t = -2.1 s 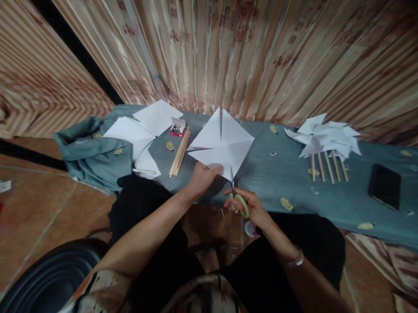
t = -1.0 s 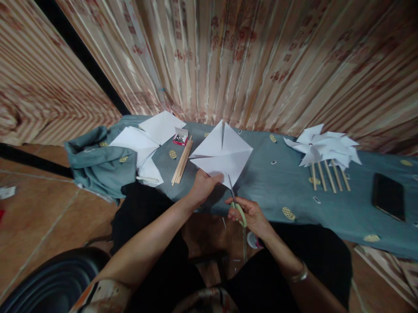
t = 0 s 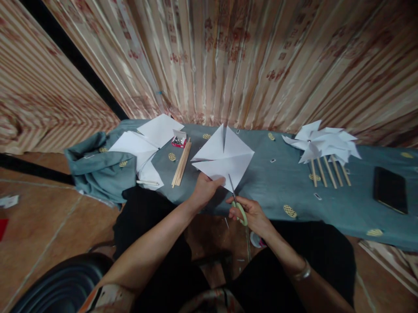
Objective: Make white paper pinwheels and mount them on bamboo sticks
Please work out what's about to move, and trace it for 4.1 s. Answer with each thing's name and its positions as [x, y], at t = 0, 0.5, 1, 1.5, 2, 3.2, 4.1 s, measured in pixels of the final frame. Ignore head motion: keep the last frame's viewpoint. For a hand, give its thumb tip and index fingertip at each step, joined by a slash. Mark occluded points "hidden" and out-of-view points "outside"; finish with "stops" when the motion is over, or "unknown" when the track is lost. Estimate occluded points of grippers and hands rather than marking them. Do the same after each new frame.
white paper square with diagonal slits: [223, 157] [226, 160] [227, 161] [227, 162] [231, 165] [229, 166] [210, 150]
left hand: [225, 179]/[223, 174] [228, 182]/[226, 179] [229, 183]/[226, 177] [230, 185]/[227, 178] [233, 188]/[229, 182] [234, 188]/[229, 182] [217, 169]/[213, 162]

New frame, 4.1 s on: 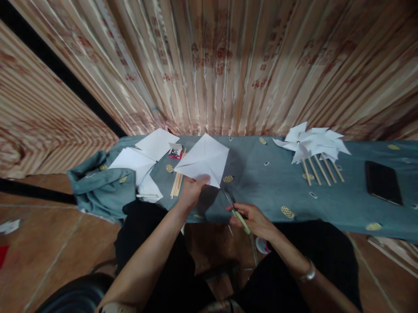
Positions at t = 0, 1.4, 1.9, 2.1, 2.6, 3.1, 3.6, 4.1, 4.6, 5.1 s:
white paper square with diagonal slits: [204, 160] [231, 184] [233, 177] [225, 181] [214, 172] [210, 166] stops
green-handled scissors: [235, 211] [257, 189] [257, 184] [248, 188] [244, 199] [234, 212] stops
left hand: [212, 177]/[208, 171] [224, 191]/[221, 184] [239, 198]/[236, 187] [238, 197]/[234, 190] [224, 185]/[218, 177] [218, 179]/[214, 174] stops
right hand: [228, 221]/[226, 212] [249, 191]/[252, 181] [246, 186]/[249, 179] [238, 190]/[241, 183] [235, 201]/[233, 197] [227, 217]/[224, 215] stops

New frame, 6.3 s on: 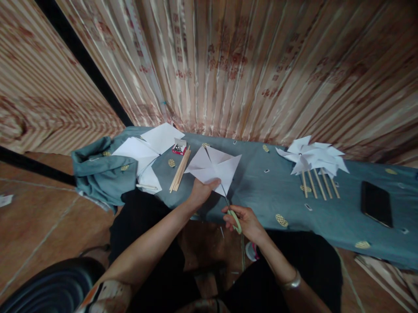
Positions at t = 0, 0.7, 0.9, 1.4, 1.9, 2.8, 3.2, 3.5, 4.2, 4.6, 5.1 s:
white paper square with diagonal slits: [214, 167] [214, 163] [219, 161] [225, 151] [221, 149] [218, 153] stops
green-handled scissors: [231, 211] [231, 209] [234, 209] [237, 201] [227, 194] stops
left hand: [220, 181]/[216, 175] [224, 182]/[219, 178] [229, 181]/[223, 177] [232, 174]/[226, 172] [225, 170]/[221, 171] [223, 172]/[220, 169] [223, 172]/[219, 168] [223, 173]/[220, 168] [224, 175]/[221, 171] stops
right hand: [221, 217]/[221, 213] [221, 213]/[222, 213] [223, 211]/[223, 210] [225, 202]/[226, 205] [217, 196]/[218, 195] [218, 198]/[218, 198] stops

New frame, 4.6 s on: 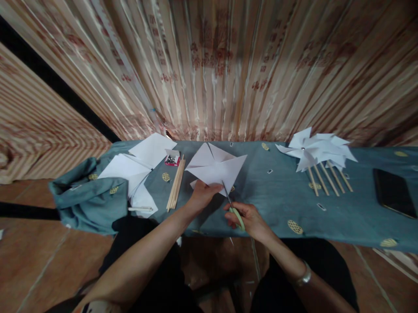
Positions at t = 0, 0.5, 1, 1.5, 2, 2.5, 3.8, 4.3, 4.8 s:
white paper square with diagonal slits: [216, 165] [216, 164] [219, 165] [219, 165] [220, 166] [221, 169] [222, 173] stops
left hand: [225, 186]/[222, 182] [225, 186]/[221, 181] [226, 188]/[223, 184] [227, 189]/[224, 185] [227, 191]/[225, 185] [229, 192]/[225, 191] [231, 196]/[227, 195] stops

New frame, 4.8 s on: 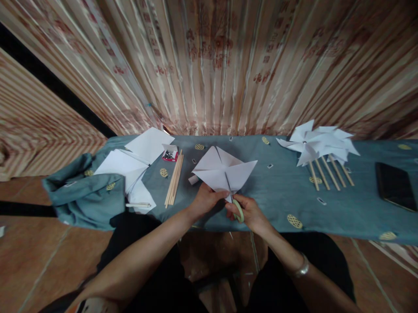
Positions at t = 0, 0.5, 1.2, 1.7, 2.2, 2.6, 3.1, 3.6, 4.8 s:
white paper square with diagonal slits: [223, 169] [222, 168] [224, 173] [222, 171] [239, 184] [235, 187] [227, 192] stops
green-handled scissors: [233, 200] [233, 200] [235, 205] [248, 219] [282, 188] [275, 188] [280, 184] [278, 181] [278, 180]
green and white glue stick: hidden hidden hidden [202, 182] [202, 182] [202, 182] [205, 176] [202, 164] [198, 166]
left hand: [231, 193]/[226, 190] [231, 193]/[227, 192] [232, 195]/[228, 192] [228, 191]/[224, 185] [237, 206]/[237, 191] [228, 202]/[223, 186] [208, 182]/[200, 167] [207, 175]/[197, 159] [229, 206]/[232, 188]
right hand: [223, 205]/[229, 209] [223, 206]/[228, 209] [225, 213]/[227, 210] [241, 230]/[240, 225] [276, 195]/[283, 185] [276, 194]/[285, 185] [280, 189]/[289, 180] [274, 185]/[281, 178] [232, 187]/[227, 176]

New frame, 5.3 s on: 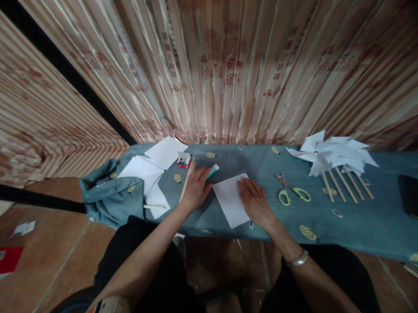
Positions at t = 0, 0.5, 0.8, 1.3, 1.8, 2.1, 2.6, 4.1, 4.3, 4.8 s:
green and white glue stick: [212, 172] [214, 169] [247, 192] [259, 188] [256, 187] [260, 187] [255, 190] [248, 192] [247, 192] [246, 195]
white glue stick cap: [206, 181] [205, 175] [233, 198] [218, 183] [211, 180] stops
left hand: [213, 186]/[215, 172] [212, 178]/[213, 172] [240, 200]/[243, 192] [221, 187]/[223, 180] [212, 182]/[214, 169] [219, 185]/[224, 174] [243, 220]/[244, 201] [246, 224]/[245, 203] stops
right hand: [243, 193]/[237, 183] [243, 192]/[239, 181] [244, 195]/[239, 186] [261, 182]/[256, 185] [256, 186]/[256, 187] [257, 188]/[256, 182] [247, 192]/[247, 186] [241, 195]/[241, 189] [240, 196]/[239, 190] [239, 198]/[237, 192]

